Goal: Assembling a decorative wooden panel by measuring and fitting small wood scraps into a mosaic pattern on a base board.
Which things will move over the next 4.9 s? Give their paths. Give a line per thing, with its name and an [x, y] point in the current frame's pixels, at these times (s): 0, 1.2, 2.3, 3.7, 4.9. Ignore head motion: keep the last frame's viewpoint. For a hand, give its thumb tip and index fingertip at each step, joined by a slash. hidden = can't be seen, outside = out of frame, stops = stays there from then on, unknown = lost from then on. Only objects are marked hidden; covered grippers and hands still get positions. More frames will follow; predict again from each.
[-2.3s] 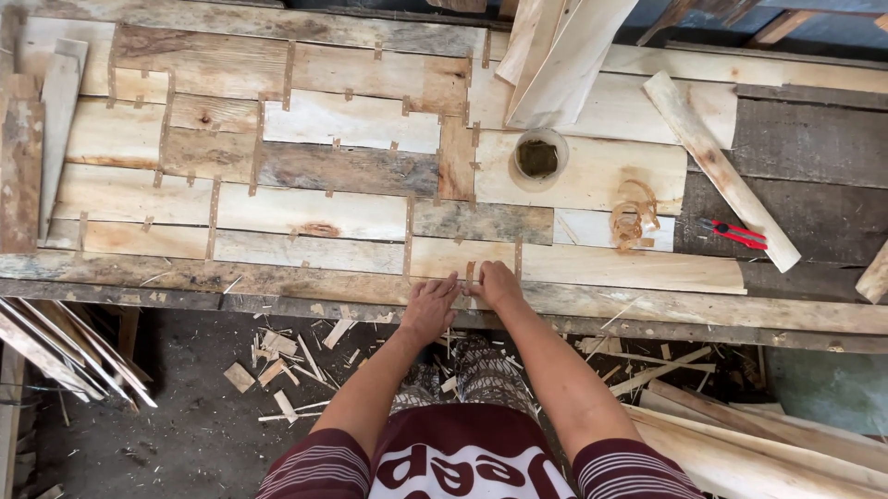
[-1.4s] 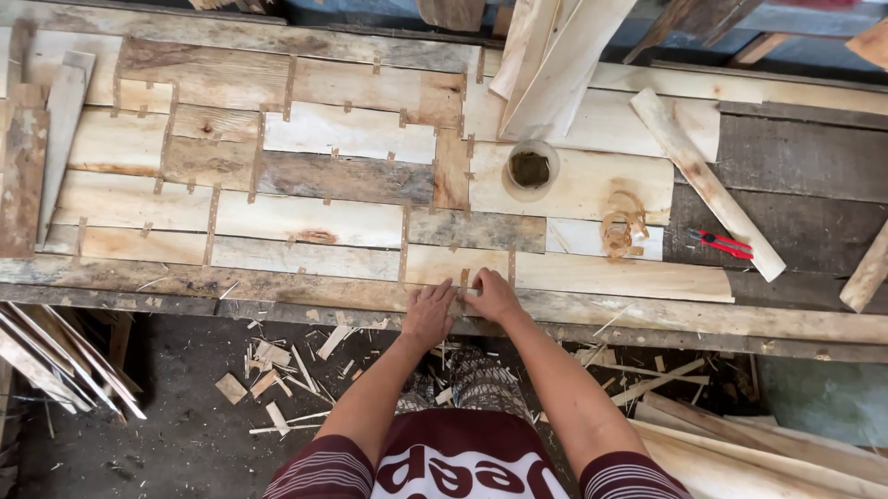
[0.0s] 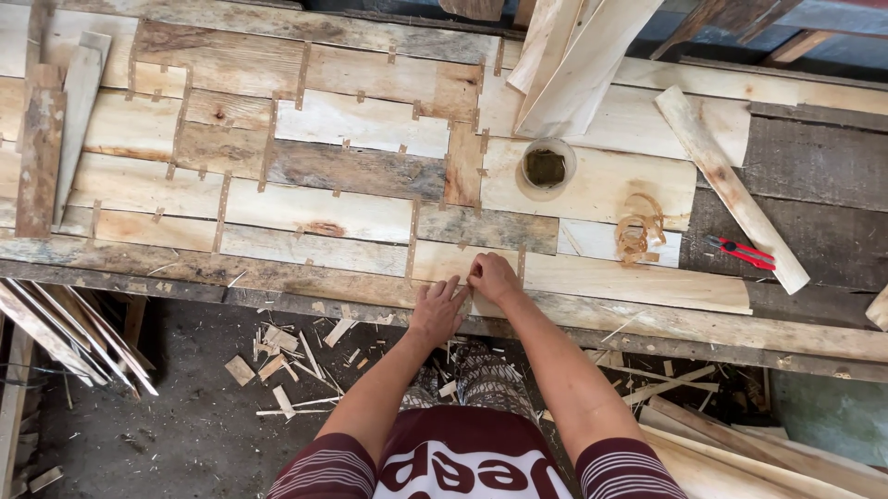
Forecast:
short piece of brown paper tape: [469, 281] hidden hidden [473, 323] hidden
left hand: [460, 319]/[465, 286] [466, 319]/[461, 288] [482, 287]/[477, 269] [470, 328]/[465, 329] [504, 331]/[509, 316]
right hand: [470, 279]/[476, 274] [467, 277]/[473, 276] [515, 257]/[502, 278] [482, 324]/[483, 325] [546, 314]/[547, 315]

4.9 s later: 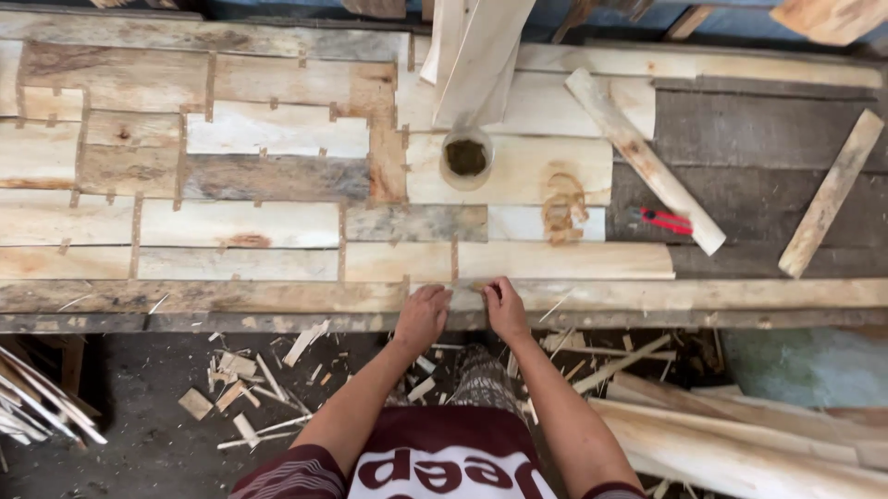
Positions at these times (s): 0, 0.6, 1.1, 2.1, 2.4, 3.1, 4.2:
left hand: [446, 309]/[450, 293] [508, 281]/[518, 255] [525, 272]/[520, 262] stops
right hand: [487, 286]/[489, 288] [557, 250]/[559, 249] [551, 262]/[552, 261] [553, 268]/[555, 266] [549, 269]/[555, 265] [549, 274]/[560, 260] [540, 267]/[557, 260]

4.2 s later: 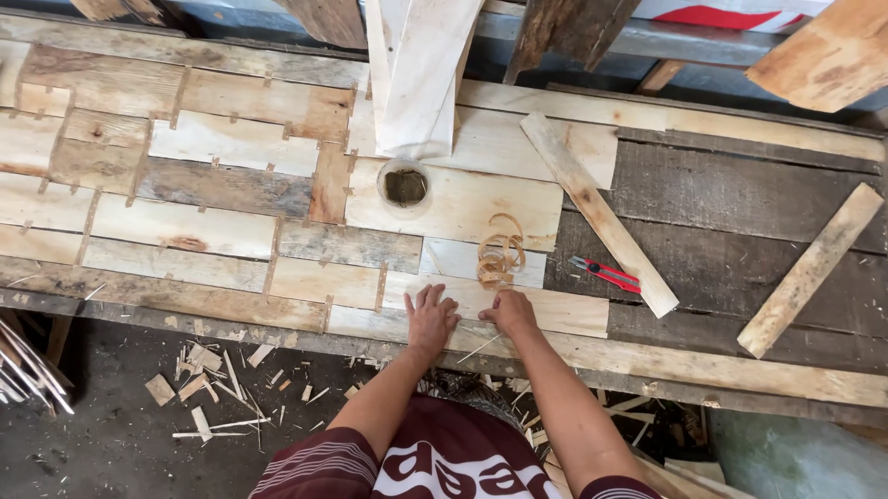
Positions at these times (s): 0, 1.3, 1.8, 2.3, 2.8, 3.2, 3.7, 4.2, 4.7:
curled brown paper tape: [499, 255] [499, 255] [499, 255] [499, 255] [499, 255] [499, 255] [499, 255] [509, 260] [517, 261]
thin pale wood sliver: [433, 258] [433, 258] [433, 258] [451, 277] [390, 280] [342, 282] [281, 285] stops
left hand: [459, 320]/[455, 308] [464, 322]/[449, 278] [460, 323]/[451, 278] [459, 325]/[452, 280] [454, 323]/[446, 291] [458, 318]/[453, 301] [449, 308]/[448, 287] [456, 286]/[450, 268] [519, 265]/[511, 241]
right hand: [479, 317]/[498, 313] [518, 292]/[542, 271] [531, 298]/[544, 277] [460, 285]/[463, 280] [440, 265]/[446, 256] [388, 266]/[391, 253] [436, 267]/[434, 264] [534, 254]/[543, 255] [530, 256]/[530, 248]

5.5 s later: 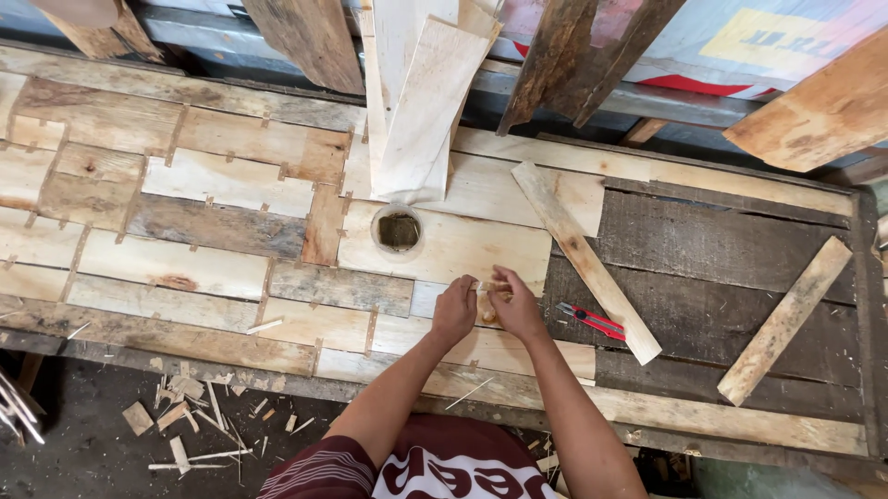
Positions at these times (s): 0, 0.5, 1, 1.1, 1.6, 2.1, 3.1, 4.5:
curled brown paper tape: [490, 295] [495, 299] [509, 275] [515, 278] [545, 316] [466, 307] [487, 259] [485, 270]
left hand: [472, 288]/[473, 282] [484, 300]/[482, 281] [476, 299]/[473, 302] [480, 303]/[476, 304] [491, 303]/[490, 305] [515, 276]/[524, 261] [490, 282]/[493, 287] [406, 238]/[397, 253]
right hand: [492, 290]/[495, 268] [504, 281]/[493, 276] [523, 283]/[531, 276] [498, 291]/[499, 283] [497, 299]/[496, 298] [546, 286]/[543, 280] [491, 274]/[488, 274] [408, 240]/[441, 240]

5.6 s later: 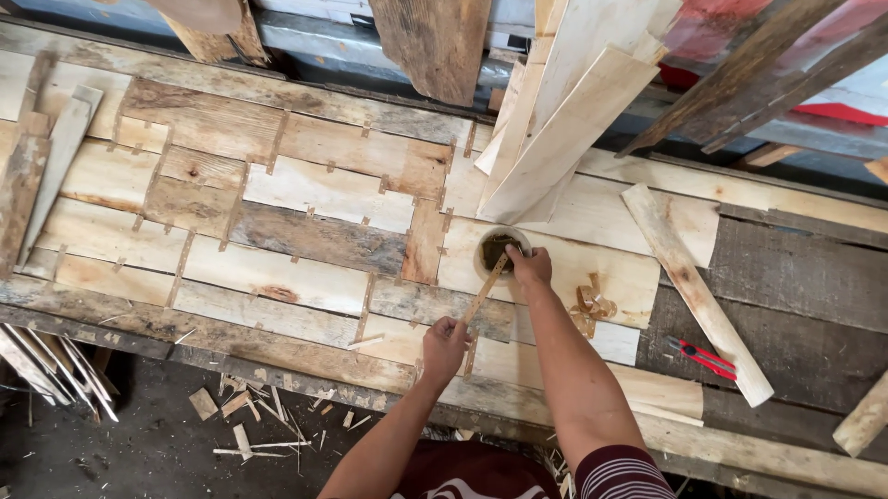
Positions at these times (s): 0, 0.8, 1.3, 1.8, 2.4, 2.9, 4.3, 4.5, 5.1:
long strip of brown paper tape: [484, 291] [497, 315] [514, 374] [517, 375] [519, 370] [522, 359] [519, 339] stops
left hand: [463, 323]/[465, 332] [467, 347]/[472, 351] [504, 353]/[503, 325] [506, 350]/[501, 316] [505, 351]/[513, 314] [506, 351]/[512, 317] [507, 343]/[511, 313] stops
right hand: [507, 248]/[524, 255] [522, 273]/[527, 272] [527, 334]/[530, 332] [529, 333]/[532, 330] [526, 328]/[530, 324] [523, 310]/[526, 307] [538, 294]/[539, 295] [536, 295]/[536, 295] [521, 290]/[524, 292]

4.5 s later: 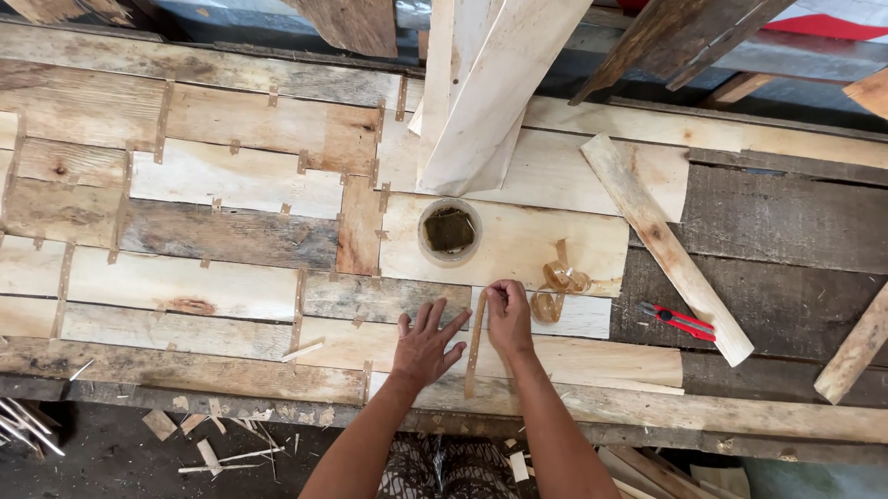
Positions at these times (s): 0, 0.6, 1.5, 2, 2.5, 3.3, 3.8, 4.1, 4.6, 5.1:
right hand: [490, 289]/[491, 289] [476, 282]/[479, 283] [474, 280]/[480, 284] [476, 278]/[495, 276] [475, 278]/[495, 280] [476, 286]/[498, 297] [468, 290]/[499, 299] [469, 290]/[499, 298] [473, 281]/[496, 296] [470, 281]/[496, 296]

